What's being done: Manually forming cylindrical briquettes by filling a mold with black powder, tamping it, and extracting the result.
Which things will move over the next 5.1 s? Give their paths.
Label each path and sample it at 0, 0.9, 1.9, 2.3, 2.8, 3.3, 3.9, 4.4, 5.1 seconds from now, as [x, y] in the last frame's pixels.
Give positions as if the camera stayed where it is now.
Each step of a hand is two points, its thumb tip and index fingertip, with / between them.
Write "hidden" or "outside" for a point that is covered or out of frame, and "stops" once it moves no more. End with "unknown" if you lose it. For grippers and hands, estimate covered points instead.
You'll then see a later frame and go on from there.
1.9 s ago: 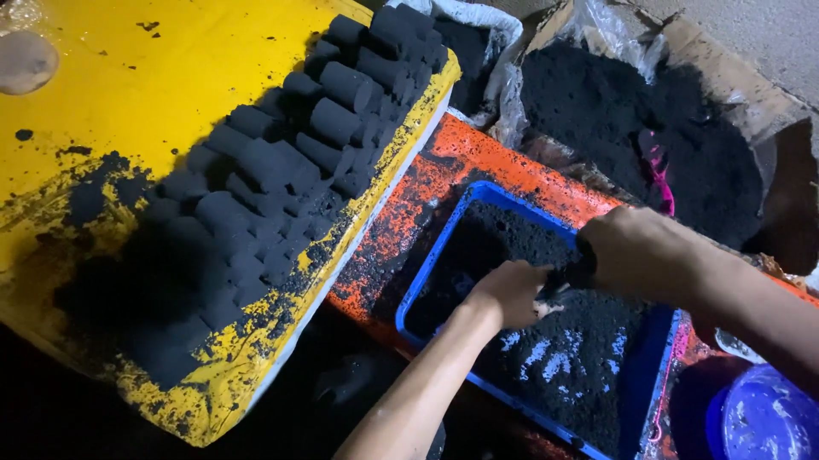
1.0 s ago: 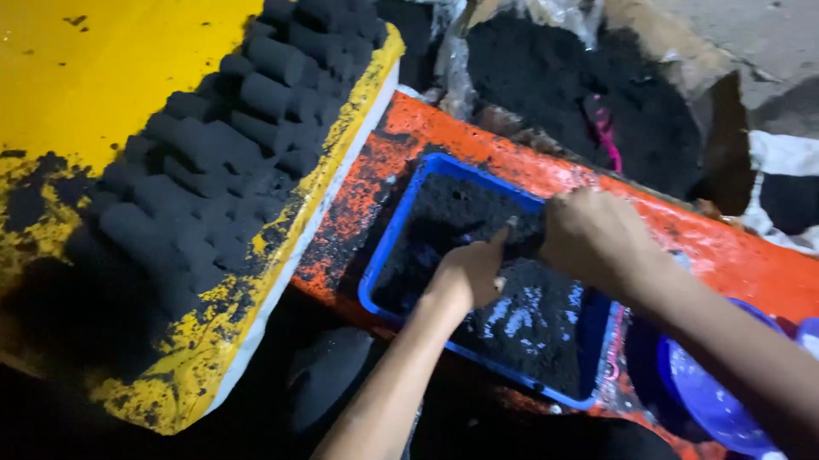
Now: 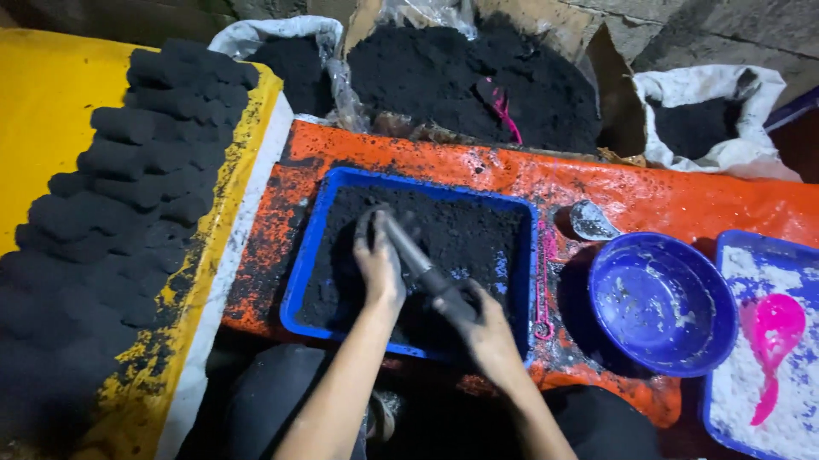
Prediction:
metal tube mold: [403, 243] [403, 260] [409, 262] [407, 263] [411, 259] [418, 253] [426, 252] [426, 270] [431, 273]
black tamping rod: [447, 296] [439, 305] [443, 308] [439, 310] [443, 301] [452, 293] [452, 288] [467, 304] [473, 306]
black cylindrical briquette: hidden hidden [379, 219] [375, 215] [377, 216] [390, 218] [397, 217] [386, 231] [384, 235]
left hand: [379, 215]/[378, 208] [403, 221]/[395, 237] [418, 234]/[405, 246] [409, 228]/[397, 245] [414, 220]/[410, 236] [392, 224]/[414, 226] [405, 212]/[415, 226] [365, 210]/[389, 213] [356, 204]/[378, 213]
right hand: [438, 300]/[455, 279] [426, 315]/[445, 307] [426, 297]/[432, 321] [443, 279]/[423, 313] [428, 308]/[449, 288] [435, 289]/[439, 288] [437, 285]/[458, 264] [450, 301]/[455, 285] [462, 304]/[467, 292]

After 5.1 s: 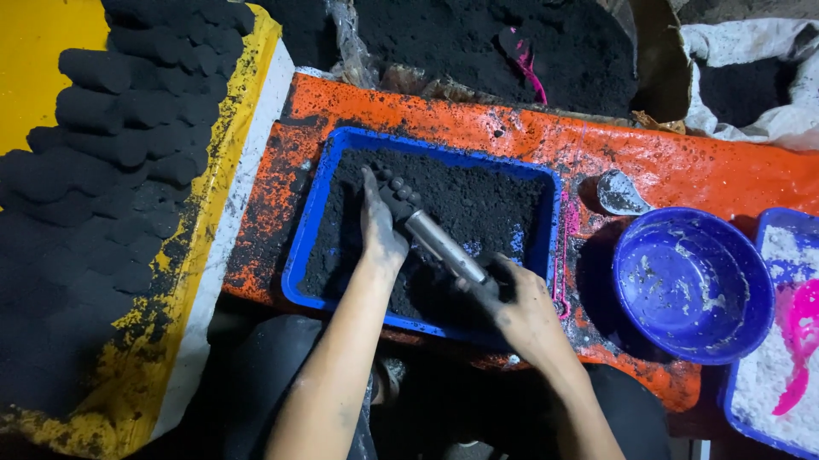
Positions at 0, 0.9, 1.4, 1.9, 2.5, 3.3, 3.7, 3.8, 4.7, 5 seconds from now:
metal tube mold: [445, 248] [473, 258] [465, 257] [456, 262] [455, 262] [463, 244] [463, 232] [466, 230] [398, 227] [392, 244]
black tamping rod: [490, 286] [506, 281] [497, 276] [488, 280] [489, 279] [492, 272] [491, 272] [492, 271] [498, 293] [494, 275]
black cylindrical briquette: [394, 204] [370, 289] [254, 348] outside outside hidden hidden hidden hidden hidden
left hand: [364, 169]/[388, 180] [403, 297]/[391, 258] [273, 355]/[279, 311] outside outside outside [451, 198]/[426, 184] [459, 196]/[436, 190] [448, 233]/[425, 243] [445, 234]/[417, 245]
right hand: [479, 284]/[483, 270] [501, 296]/[504, 283] [505, 313]/[494, 282] [475, 297]/[502, 260] [483, 297]/[494, 264] [476, 280]/[494, 273] [477, 267]/[479, 260] [479, 264]/[479, 259] [501, 313]/[506, 285] [521, 317]/[528, 276]

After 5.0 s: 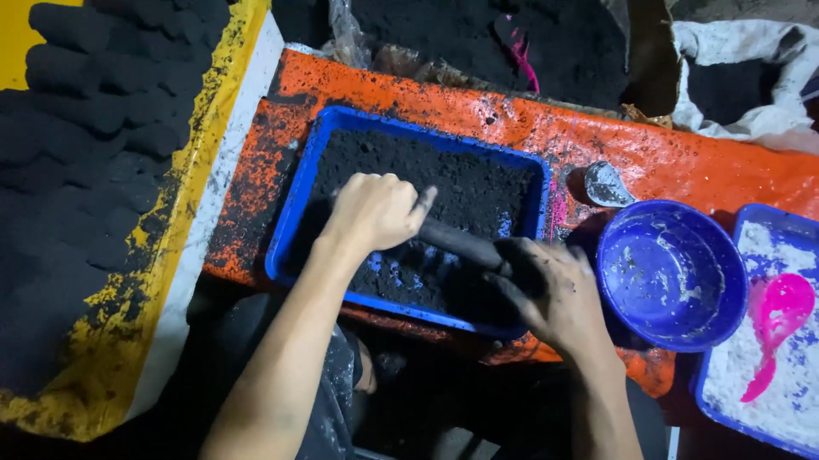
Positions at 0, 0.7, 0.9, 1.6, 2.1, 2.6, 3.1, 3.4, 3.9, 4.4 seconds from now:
metal tube mold: [377, 213] [353, 154] [336, 138] [361, 143] [381, 148] [374, 159] [401, 173] [421, 186] [435, 189] [436, 193]
black tamping rod: [476, 250] [500, 193] stops
left hand: [430, 205]/[402, 216] [361, 128]/[373, 148] [350, 115]/[369, 132] [333, 102]/[370, 124] [359, 118]/[387, 151] [356, 119]/[380, 139] [396, 136]/[421, 169] [402, 155]/[430, 184] [426, 176]/[445, 199] [424, 174]/[443, 193]
right hand: [499, 287]/[509, 249] [493, 232]/[519, 190] [405, 244]/[435, 190] [360, 204]/[360, 186] [436, 160]/[445, 165] [406, 169]/[406, 181] [427, 187]/[425, 198] [448, 155]/[449, 149] [443, 157]/[434, 150] [458, 187]/[462, 167]

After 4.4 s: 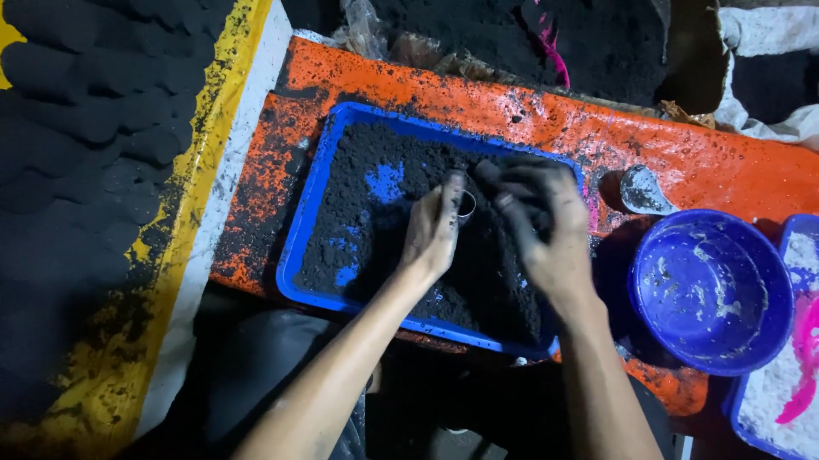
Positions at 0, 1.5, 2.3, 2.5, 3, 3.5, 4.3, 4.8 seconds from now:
left hand: [451, 187]/[468, 206] [446, 174]/[458, 181] [465, 184]/[471, 185] [465, 186]/[473, 190] [459, 203]/[456, 195] [451, 192]/[449, 174] [458, 202]/[459, 196] [468, 184]/[473, 194]
right hand: [494, 207]/[499, 185] [505, 189]/[509, 169] [492, 321]/[475, 288] [481, 325]/[467, 296] [530, 201]/[519, 183] [510, 283]/[517, 250] [566, 193]/[518, 178] [446, 218]/[446, 152]

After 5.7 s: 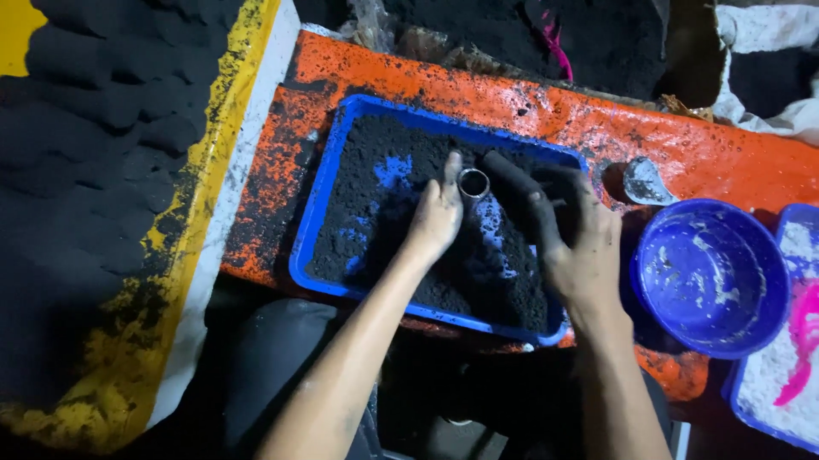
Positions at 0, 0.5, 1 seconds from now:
left hand: [449, 191]/[452, 179] [459, 196]/[454, 203] [460, 193]/[459, 202]
right hand: [519, 214]/[524, 177] [511, 315]/[492, 277] [503, 236]/[501, 217]

